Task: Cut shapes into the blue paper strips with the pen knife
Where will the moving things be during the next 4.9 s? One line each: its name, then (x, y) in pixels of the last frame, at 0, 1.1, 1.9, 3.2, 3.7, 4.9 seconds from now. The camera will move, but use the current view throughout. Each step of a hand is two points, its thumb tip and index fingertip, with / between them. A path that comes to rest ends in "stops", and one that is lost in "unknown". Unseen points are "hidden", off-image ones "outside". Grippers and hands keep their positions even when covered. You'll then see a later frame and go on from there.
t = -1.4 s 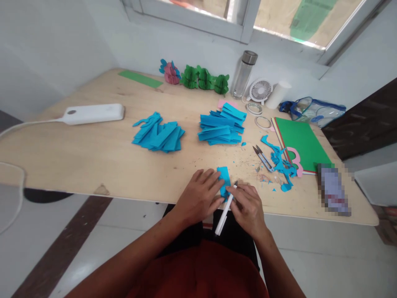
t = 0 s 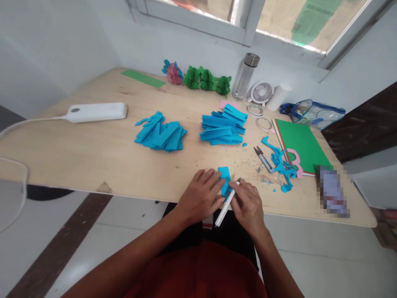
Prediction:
white pen knife: (227, 204) (227, 203) (226, 202) (221, 202) (221, 195) (222, 199)
right hand: (234, 195)/(227, 184) (234, 195)/(227, 184) (233, 194)/(228, 185) (230, 196)/(224, 185) (228, 189)/(224, 179) (228, 191)/(223, 179)

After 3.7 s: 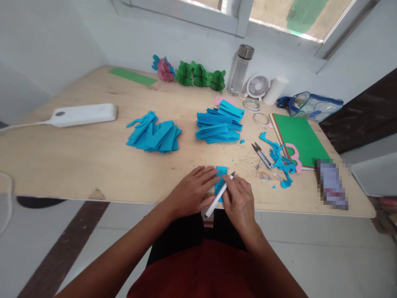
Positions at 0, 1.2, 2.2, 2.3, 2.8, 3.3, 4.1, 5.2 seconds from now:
white pen knife: (220, 195) (221, 199) (219, 209) (219, 209) (220, 208) (219, 208) (218, 208) (240, 168)
left hand: (215, 196)/(222, 180) (214, 195)/(220, 177) (215, 196)/(220, 179) (214, 193)/(219, 180) (211, 189)/(219, 180) (211, 191)/(217, 181) (214, 194)/(218, 182) (215, 194)/(220, 183)
right hand: (226, 188)/(222, 178) (227, 190)/(221, 178) (224, 197)/(216, 189) (224, 197)/(216, 189) (225, 196)/(216, 189) (224, 196)/(215, 189) (224, 197)/(216, 189) (222, 167)/(222, 167)

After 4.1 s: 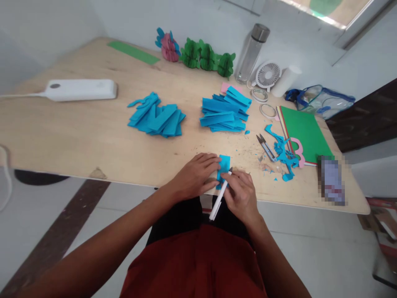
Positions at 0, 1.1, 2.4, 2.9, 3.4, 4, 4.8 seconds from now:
white pen knife: (220, 195) (244, 158) (242, 158) (242, 161) (245, 166) (246, 169) (249, 174)
right hand: (226, 185)/(219, 177) (226, 156)/(226, 156) (225, 157)/(224, 158) (227, 159)/(225, 161) (229, 163)/(227, 164) (230, 165)/(228, 165) (233, 169)/(230, 169)

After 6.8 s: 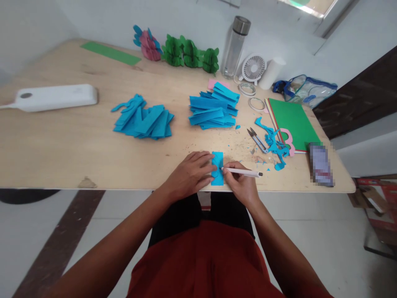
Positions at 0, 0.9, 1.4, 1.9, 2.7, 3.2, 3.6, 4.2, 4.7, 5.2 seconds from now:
white pen knife: (242, 171) (243, 170) (244, 166) (243, 166) (243, 168) (245, 171) (245, 173) (247, 178) (246, 182) (246, 183)
right hand: (225, 170)/(223, 172) (225, 169)/(224, 170) (226, 167)/(225, 168) (224, 168)/(224, 170) (225, 169)/(224, 170) (227, 170)/(225, 172) (227, 172)/(226, 174) (228, 175)/(226, 178) (229, 178)/(227, 180) (230, 180)/(227, 182)

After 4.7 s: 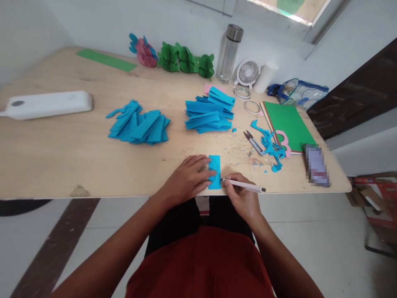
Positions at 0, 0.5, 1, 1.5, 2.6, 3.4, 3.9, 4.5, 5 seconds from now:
white pen knife: (244, 185) (244, 186) (244, 186) (245, 192) (235, 196) (236, 198) (241, 197) (244, 194) (246, 193)
right hand: (226, 182)/(224, 183) (227, 183)/(225, 185) (227, 183)/(225, 186) (224, 188)/(224, 188) (217, 191)/(215, 195) (218, 191)/(216, 195) (222, 191)/(220, 194) (226, 188)/(225, 190) (226, 187)/(225, 189)

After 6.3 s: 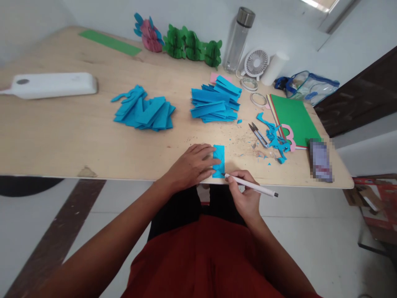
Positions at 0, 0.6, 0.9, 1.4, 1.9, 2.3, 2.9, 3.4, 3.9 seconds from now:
white pen knife: (252, 185) (238, 193) (235, 188) (229, 187) stops
left hand: (213, 171)/(219, 165) (213, 170)/(217, 156) stops
right hand: (230, 178)/(229, 179) (226, 177)/(221, 170) (224, 172)/(219, 161) (221, 171)/(215, 161) stops

